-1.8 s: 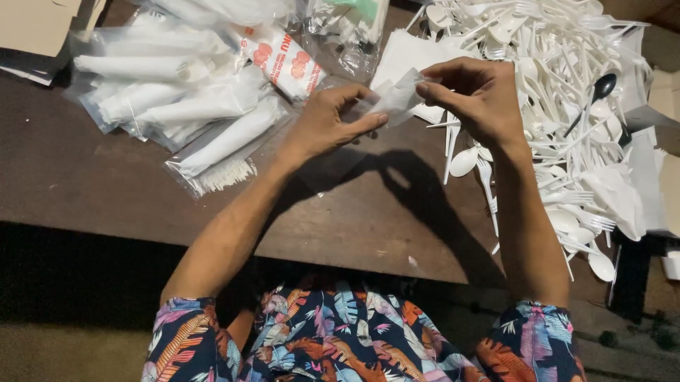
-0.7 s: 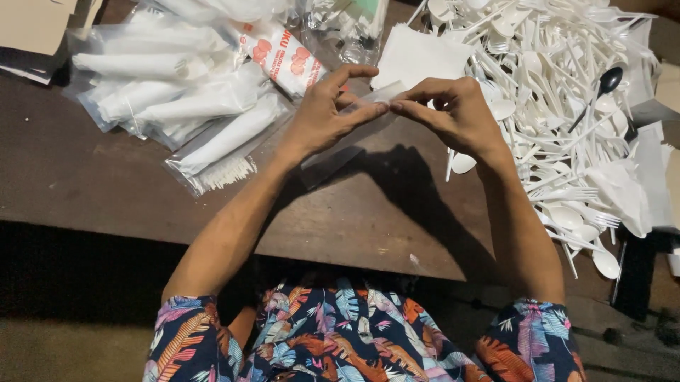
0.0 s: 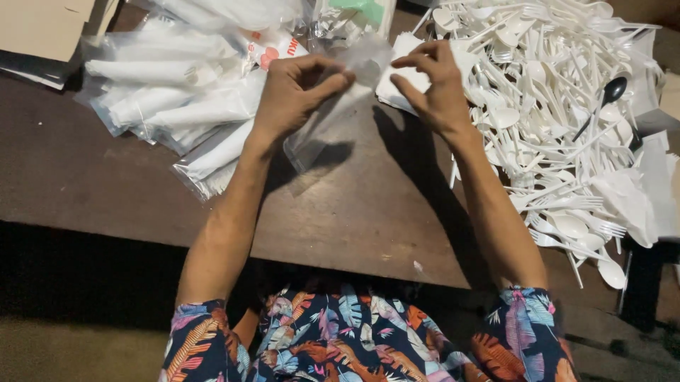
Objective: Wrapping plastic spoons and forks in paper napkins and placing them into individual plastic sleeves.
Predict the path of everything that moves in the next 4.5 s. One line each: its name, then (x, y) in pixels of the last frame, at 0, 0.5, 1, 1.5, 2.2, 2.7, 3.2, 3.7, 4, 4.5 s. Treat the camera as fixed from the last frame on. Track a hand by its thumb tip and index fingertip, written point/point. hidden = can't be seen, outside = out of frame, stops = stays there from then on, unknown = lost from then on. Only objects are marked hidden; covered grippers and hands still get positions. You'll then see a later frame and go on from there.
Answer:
clear plastic sleeve with wrapped cutlery: (336, 104) (306, 80) (310, 84) (317, 85) (330, 104) (319, 92) (318, 89) (320, 92) (322, 97) (331, 111)
paper-wrapped toothpick: hidden hidden hidden (372, 49) (429, 25) (394, 88) (385, 107) (387, 105) (384, 92) (413, 63)
left hand: (350, 81)/(350, 72) (308, 51)/(307, 42) (315, 59)/(313, 47) (322, 62)/(320, 50) (340, 86)/(341, 68) (327, 70)/(324, 55) (326, 67)/(325, 53) (327, 72)/(325, 57) (335, 77)/(333, 60) (347, 92)/(346, 76)
right hand: (392, 78)/(396, 65) (332, 60)/(331, 38) (357, 49)/(355, 36) (394, 34)/(394, 26) (458, 21)/(467, 6) (405, 83)/(401, 53) (380, 114)/(383, 95) (377, 114)/(379, 113) (385, 109)/(384, 102) (429, 71)/(432, 57)

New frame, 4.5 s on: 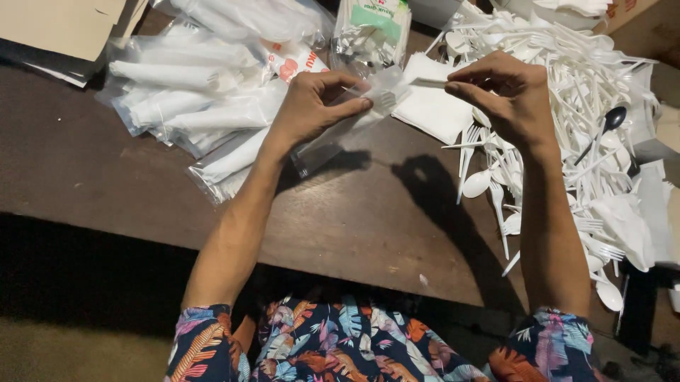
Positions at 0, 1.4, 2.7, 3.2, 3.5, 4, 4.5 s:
clear plastic sleeve with wrapped cutlery: (351, 122) (360, 141) (377, 144) (394, 139) (402, 163) (401, 167) (426, 131)
paper-wrapped toothpick: (433, 82) (387, 103) hidden hidden hidden hidden hidden
left hand: (368, 105)/(367, 89) (385, 123)/(384, 108) (393, 123)/(387, 108) (414, 128)/(400, 110) (412, 145)/(405, 137) (408, 163)/(409, 153) (376, 107)/(373, 107)
right hand: (449, 90)/(452, 77) (402, 105)/(407, 91) (388, 114)/(386, 106) (421, 115)/(430, 107) (436, 123)/(436, 117) (450, 158)/(451, 140) (471, 136)/(475, 134)

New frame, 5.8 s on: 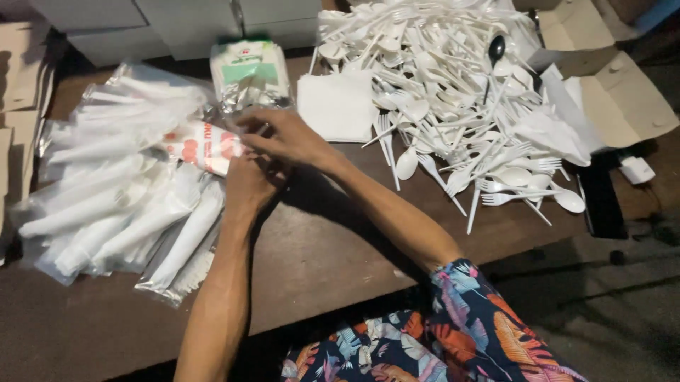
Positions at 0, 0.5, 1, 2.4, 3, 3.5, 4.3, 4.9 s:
white plastic fork: hidden hidden hidden (467, 80) (441, 98) (433, 92) (347, 127) (331, 141)
white plastic spoon: hidden hidden hidden hidden (525, 62) (546, 45) (398, 135) (348, 144)
left hand: (287, 168)/(278, 164) (307, 162)/(300, 155) (435, 115)/(434, 100) (470, 82)/(462, 84) (446, 99)/(426, 124) (437, 91)/(428, 113) (358, 122)/(359, 125) (350, 138)/(339, 131)
right hand: (238, 140)/(232, 121) (396, 117)/(391, 107) (486, 93)/(479, 74) (513, 102)/(503, 87) (516, 63)/(520, 79) (544, 49)/(546, 35) (402, 99)/(410, 95) (344, 157)/(357, 120)

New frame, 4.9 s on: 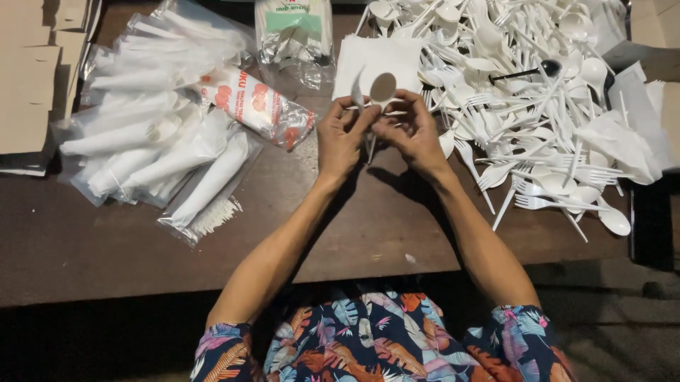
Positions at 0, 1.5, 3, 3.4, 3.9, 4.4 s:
white plastic fork: (360, 108) (459, 94) (453, 94) (458, 97) (471, 92) (398, 158)
white plastic spoon: (377, 115) (471, 80) (469, 102) (476, 99) (485, 98) (403, 152)
white paper napkin: (377, 66) (382, 73) (408, 101) (414, 104) (408, 102) (361, 173)
left hand: (380, 108)/(371, 99) (402, 97)/(399, 93) (367, 103)/(369, 93) (370, 104)/(367, 106) (363, 108)/(373, 105) (288, 141)/(313, 138)
right hand: (371, 128)/(392, 92) (439, 86)/(444, 90) (435, 111)/(437, 113) (469, 93)/(443, 101) (454, 104)/(449, 107) (392, 184)/(406, 171)

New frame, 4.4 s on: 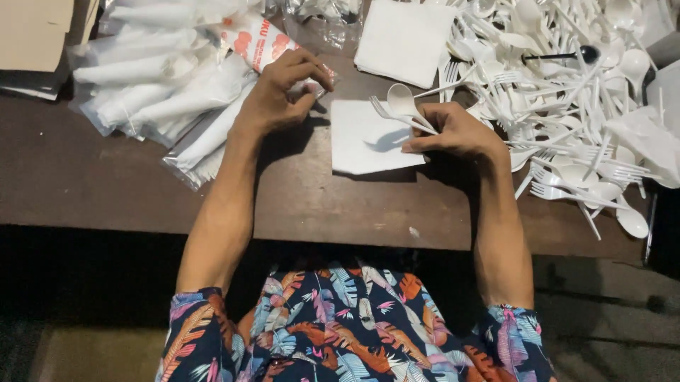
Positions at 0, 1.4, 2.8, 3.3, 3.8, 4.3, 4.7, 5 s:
white plastic fork: (414, 123) (413, 99) (341, 67) (362, 61) (371, 58) (376, 59) (377, 62) (392, 95)
white plastic spoon: (421, 118) (427, 87) (394, 140) (377, 156) (371, 150) (367, 143) (365, 131) (365, 134)
white paper napkin: (374, 136) (380, 153) (377, 158) (376, 157) (369, 152) (368, 147) (369, 139) (369, 139)
left hand: (304, 90)/(330, 89) (347, 206)/(374, 129) (321, 77)/(326, 68) (328, 78)/(340, 71) (330, 77)/(339, 71) (331, 79)/(339, 69) (325, 79)/(340, 69) (346, 98)/(361, 94)
right hand: (405, 150)/(421, 139) (410, 102)/(413, 105) (401, 149)/(393, 130) (390, 162)/(376, 149) (375, 160)/(369, 146) (371, 155)/(362, 137) (375, 140)/(370, 121) (404, 106)/(399, 83)

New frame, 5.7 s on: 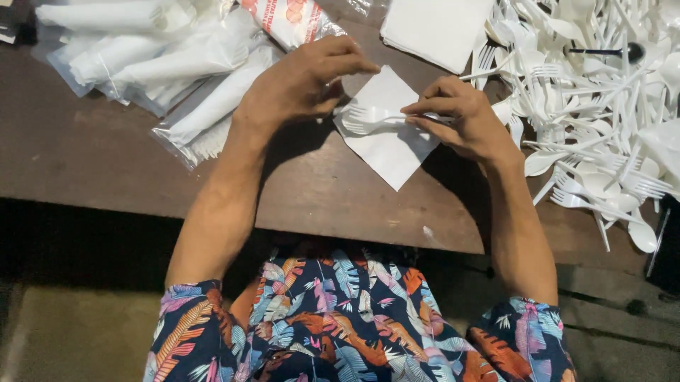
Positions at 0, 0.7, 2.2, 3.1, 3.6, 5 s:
white plastic fork: (393, 116) (395, 125) hidden hidden (433, 35) (441, 37)
white paper napkin: (390, 129) (389, 127) (404, 143) (384, 136) (407, 61) (419, 53)
left hand: (334, 80)/(375, 67) (384, 78)/(378, 61) (385, 146)/(387, 138) (386, 83)/(382, 56) (424, 47)/(396, 23) (399, 56)/(393, 53)
right hand: (410, 122)/(403, 110) (423, 126)/(421, 119) (429, 133)/(422, 117) (399, 127)/(409, 110) (424, 73)/(429, 69) (431, 76)/(437, 65)

